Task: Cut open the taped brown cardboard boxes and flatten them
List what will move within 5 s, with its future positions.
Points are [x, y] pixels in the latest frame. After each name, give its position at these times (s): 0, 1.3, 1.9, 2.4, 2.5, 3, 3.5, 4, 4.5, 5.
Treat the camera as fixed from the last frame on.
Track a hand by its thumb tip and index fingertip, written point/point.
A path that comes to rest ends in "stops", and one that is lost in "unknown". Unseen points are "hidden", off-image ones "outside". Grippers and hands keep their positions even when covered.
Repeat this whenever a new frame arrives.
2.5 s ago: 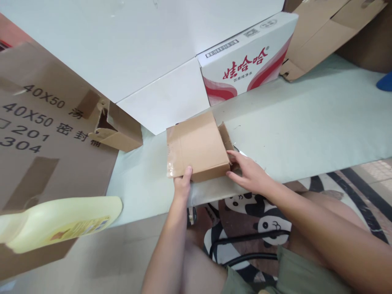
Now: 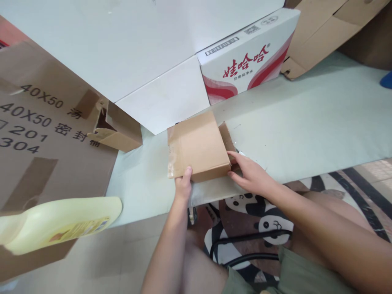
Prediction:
right hand: [230, 171]/[223, 153] [230, 172]/[224, 154] [230, 180]/[229, 175] stops

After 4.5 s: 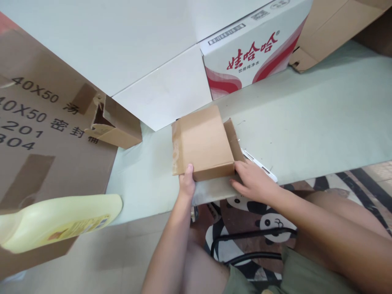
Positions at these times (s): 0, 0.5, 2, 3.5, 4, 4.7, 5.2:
small brown cardboard box: [204, 145] [204, 144] [204, 144] [105, 145] stops
left hand: [188, 163]/[187, 155] [188, 162]/[185, 154] [189, 162]/[186, 154] [192, 162]/[185, 154] [195, 169]/[189, 156] [187, 167]/[187, 157] [185, 164]/[183, 155]
right hand: [233, 178]/[232, 173] [233, 178]/[231, 173] [233, 178]/[233, 174] [234, 172]/[234, 163] [233, 166]/[234, 150] [239, 159]/[246, 145] [238, 164]/[241, 158]

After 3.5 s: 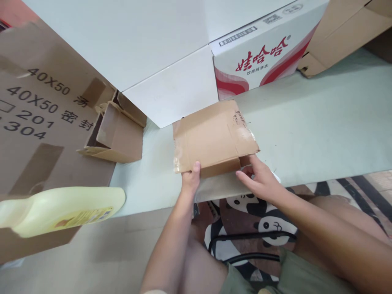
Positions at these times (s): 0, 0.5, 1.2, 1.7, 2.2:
right hand: [238, 171]/[238, 163] [237, 165]/[239, 149] [244, 158]/[251, 146] [242, 164]/[246, 158] [242, 164]/[245, 160]

